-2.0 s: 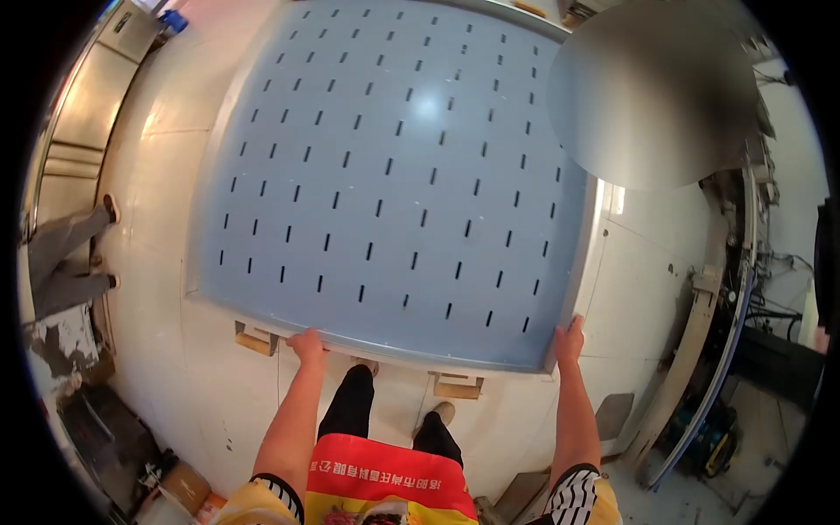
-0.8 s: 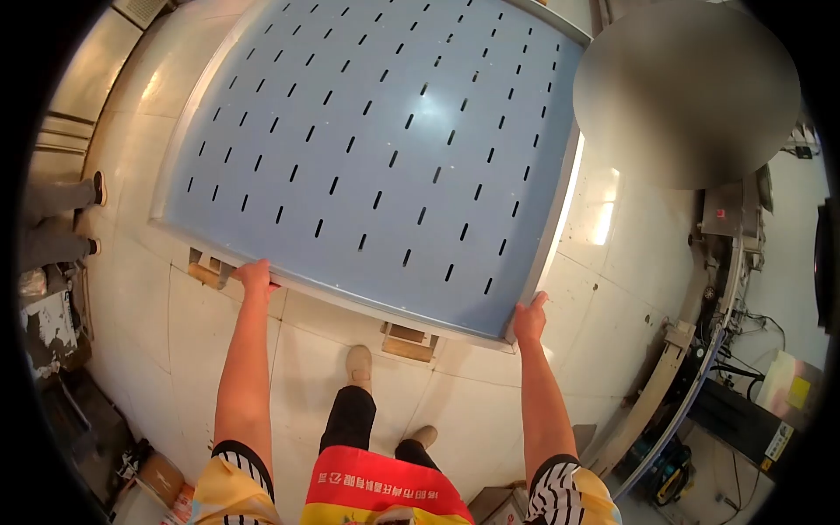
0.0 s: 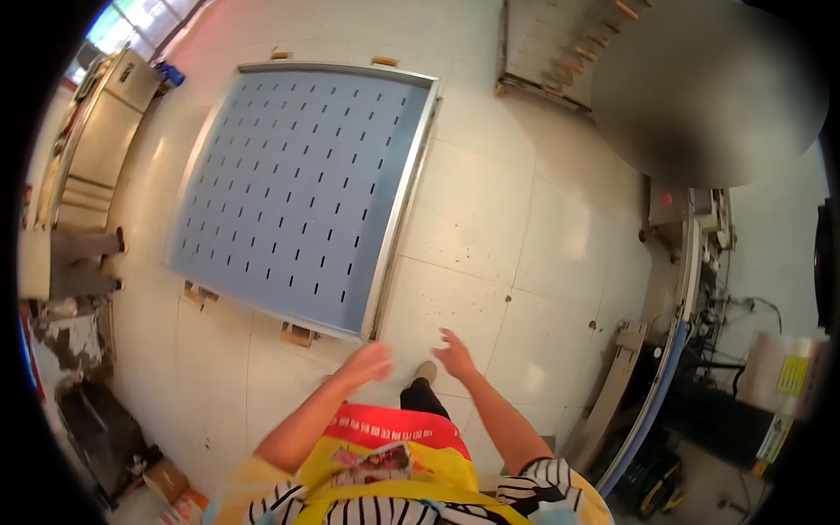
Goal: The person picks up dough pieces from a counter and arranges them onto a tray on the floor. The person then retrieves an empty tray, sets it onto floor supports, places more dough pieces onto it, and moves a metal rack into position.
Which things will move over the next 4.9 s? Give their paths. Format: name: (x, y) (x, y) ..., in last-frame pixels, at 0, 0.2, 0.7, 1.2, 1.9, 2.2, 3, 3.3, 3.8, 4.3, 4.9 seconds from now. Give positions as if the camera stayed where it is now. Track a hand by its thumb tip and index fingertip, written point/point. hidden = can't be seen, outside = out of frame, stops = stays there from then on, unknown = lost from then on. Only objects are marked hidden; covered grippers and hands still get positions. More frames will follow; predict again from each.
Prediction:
left hand: (387, 361)/(387, 357) (791, 331)/(782, 319) unknown
right hand: (431, 350)/(442, 329) (514, 328)/(522, 314) (596, 241)/(597, 243) (535, 33)/(534, 35) outside outside (204, 8)/(205, 7) (140, 35)/(138, 35) (123, 57)/(119, 58) (124, 53)/(120, 54) (118, 60)/(115, 62)

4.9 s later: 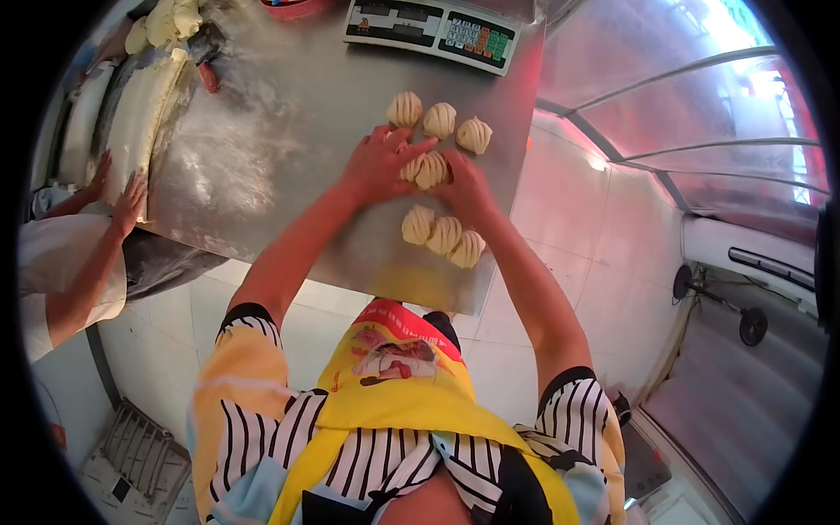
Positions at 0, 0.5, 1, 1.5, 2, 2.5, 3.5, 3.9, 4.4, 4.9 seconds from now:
twisted dough roll: (394, 163) (321, 220) hidden hidden hidden (325, 472) hidden hidden hidden hidden
twisted dough roll: (412, 167) (344, 223) hidden hidden hidden (316, 470) hidden hidden hidden hidden
twisted dough roll: (432, 171) (370, 222) (323, 384) (310, 449) (305, 480) (308, 466) hidden hidden hidden hidden
twisted dough roll: (417, 224) (418, 225) (389, 235) (325, 439) (298, 476) (301, 465) hidden hidden hidden hidden
twisted dough roll: (444, 236) (440, 235) (345, 387) (308, 446) (291, 473) (295, 463) hidden hidden hidden hidden
twisted dough roll: (467, 249) (463, 243) hidden hidden hidden (288, 461) hidden hidden hidden hidden
twisted dough roll: (404, 110) (404, 110) (404, 110) (404, 110) (404, 110) (404, 110) (404, 110) (404, 110) (403, 108) (369, 212)
twisted dough roll: (440, 119) (440, 119) (440, 119) (440, 119) (440, 119) (440, 119) (440, 119) (440, 119) (440, 119) (359, 220)
twisted dough roll: (474, 135) (474, 135) (474, 135) (474, 135) (474, 135) (474, 135) (474, 135) (474, 135) (466, 131) (410, 207)
left hand: (411, 182)/(433, 144) (360, 243)/(368, 203) (367, 258)/(367, 232) (328, 468)/(316, 454) (306, 492)/(302, 489) (306, 472)/(305, 477) (277, 456)/(261, 445) (326, 381)/(313, 354) (378, 140)/(383, 89) (353, 229)/(363, 208)
right hand: (434, 189)/(440, 155) (425, 261)/(434, 207) (398, 262)/(389, 225) (327, 450)/(314, 443) (294, 485)/(293, 486) (294, 469)/(299, 475) (332, 424)/(331, 404) (443, 343)/(469, 320) (435, 149)/(468, 99) (396, 220)/(399, 196)

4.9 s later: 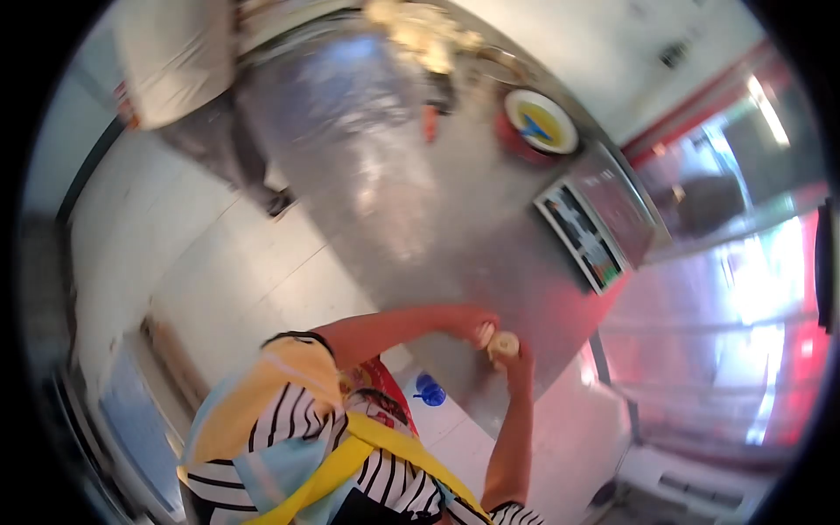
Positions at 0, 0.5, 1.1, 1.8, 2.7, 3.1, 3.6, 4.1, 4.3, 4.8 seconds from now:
twisted dough roll: (483, 333) hidden hidden (146, 423) (155, 408) (155, 408) (155, 408) (155, 408) (155, 410) (141, 380)
twisted dough roll: (491, 339) hidden hidden (139, 420) (146, 391) (133, 365) stops
twisted dough roll: (504, 346) (316, 392) (160, 371) (132, 391) (129, 353) stops
left hand: (480, 341)/(493, 331) (220, 445)/(216, 447) (207, 481)/(205, 483) (139, 418)/(137, 421) (145, 390)/(141, 389) (132, 361)/(127, 365) (133, 365)/(129, 370) (157, 422)/(153, 428) (169, 434)/(167, 435) (157, 420)/(154, 418)
right hand: (498, 351)/(508, 337) (308, 397)/(302, 390) (156, 384)/(155, 374) (130, 393)/(127, 395) (128, 356)/(124, 359) (130, 353)/(125, 357) (127, 352)/(122, 356) (141, 394)/(136, 398) (157, 411)/(153, 414) (143, 380)/(139, 387)

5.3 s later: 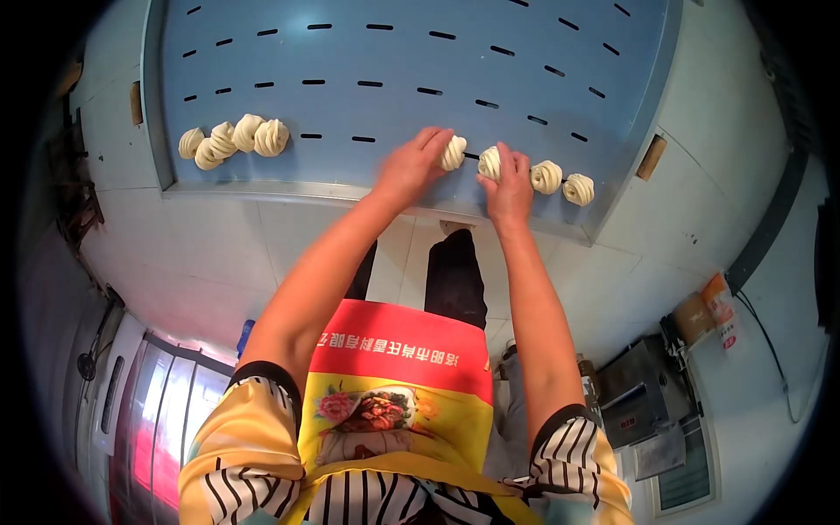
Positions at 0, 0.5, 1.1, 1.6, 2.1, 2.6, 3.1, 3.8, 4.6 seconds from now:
twisted dough roll: (209, 155) (209, 155) (209, 155) (209, 155) (209, 155) (207, 152) (210, 146) (234, 142) (233, 142)
twisted dough roll: (224, 139) (224, 139) (224, 139) (224, 139) (224, 139) (269, 146) (268, 138) stops
twisted dough roll: (248, 133) (248, 133) (268, 137) (328, 137) stops
twisted dough roll: (272, 138) (272, 138) (289, 138) (376, 146) (390, 146) stops
left hand: (438, 167)/(450, 128) (304, 169)/(297, 120) (272, 159)/(277, 128) (322, 159)/(331, 121) (240, 174)/(227, 132) (200, 167)/(208, 144) (181, 158)/(182, 126) (199, 158)/(197, 130) (229, 160)/(227, 122)
right hand: (480, 179)/(500, 144) (422, 174)/(434, 124) (282, 160)/(277, 122) (374, 164)/(381, 119) (289, 174)/(288, 122) (263, 159)/(264, 127) (222, 173)/(214, 130) (233, 159)/(229, 126) (272, 157)/(272, 119)

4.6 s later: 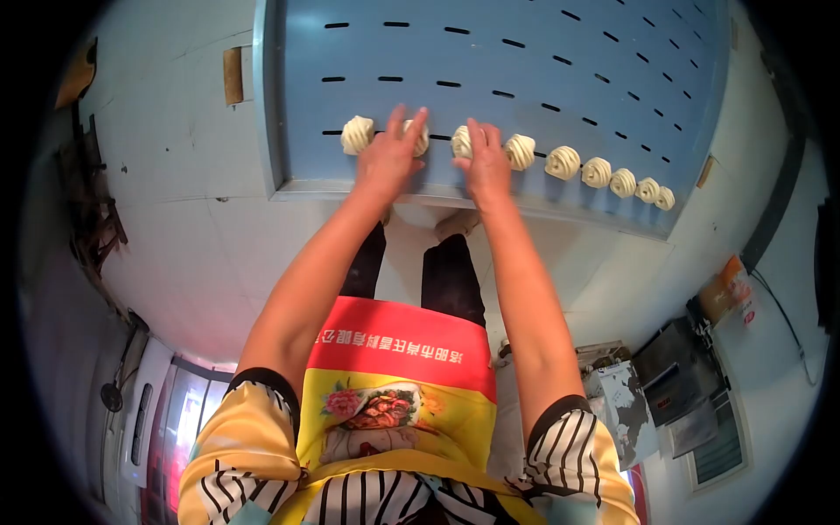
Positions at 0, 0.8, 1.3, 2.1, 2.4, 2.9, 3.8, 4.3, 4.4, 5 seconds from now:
left hand: (416, 158)/(423, 115) (504, 175)/(522, 137) (541, 205)/(568, 170) (615, 257)/(603, 249) (728, 257)/(727, 248) (784, 260)/(785, 252) unknown
right hand: (461, 160)/(472, 122) (537, 175)/(567, 148) (558, 218)/(594, 192) (655, 353)/(659, 343) (684, 368)/(682, 362) (742, 322)/(741, 323) (809, 233)/(808, 231) unknown

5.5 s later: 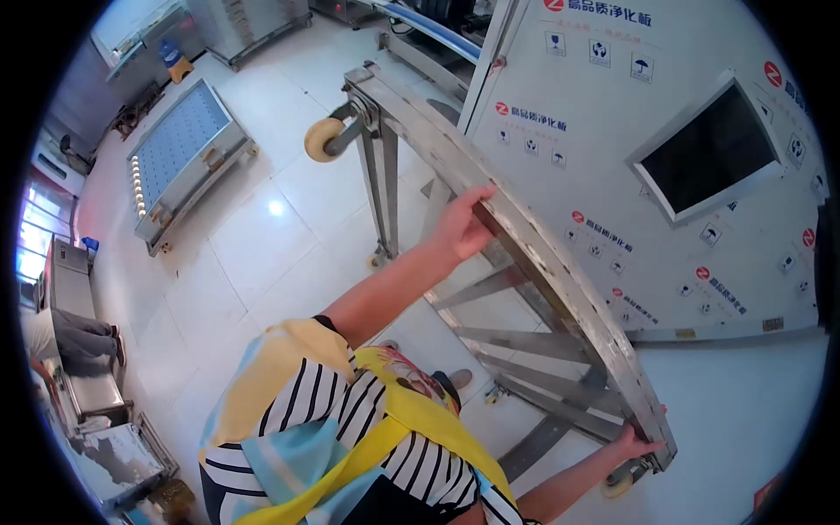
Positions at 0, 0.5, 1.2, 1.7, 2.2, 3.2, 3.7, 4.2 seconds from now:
wheeled metal rack: (505, 308) (455, 319) (396, 301) (349, 228) (347, 179) (373, 150) (374, 169) (380, 180)
left hand: (491, 188)/(503, 186) (419, 210)/(441, 212) (281, 217)/(295, 230) (245, 110)/(254, 120) (249, 71)/(256, 80) (294, 84)/(295, 86) (301, 110)/(303, 113) (302, 131)/(302, 132)
right hand: (667, 441)/(665, 412) (621, 461)/(615, 443) (441, 467)/(478, 487) (346, 320)/(348, 307) (332, 167)/(330, 170) (366, 139)/(363, 142) (372, 170)/(368, 180) (373, 183)/(369, 188)

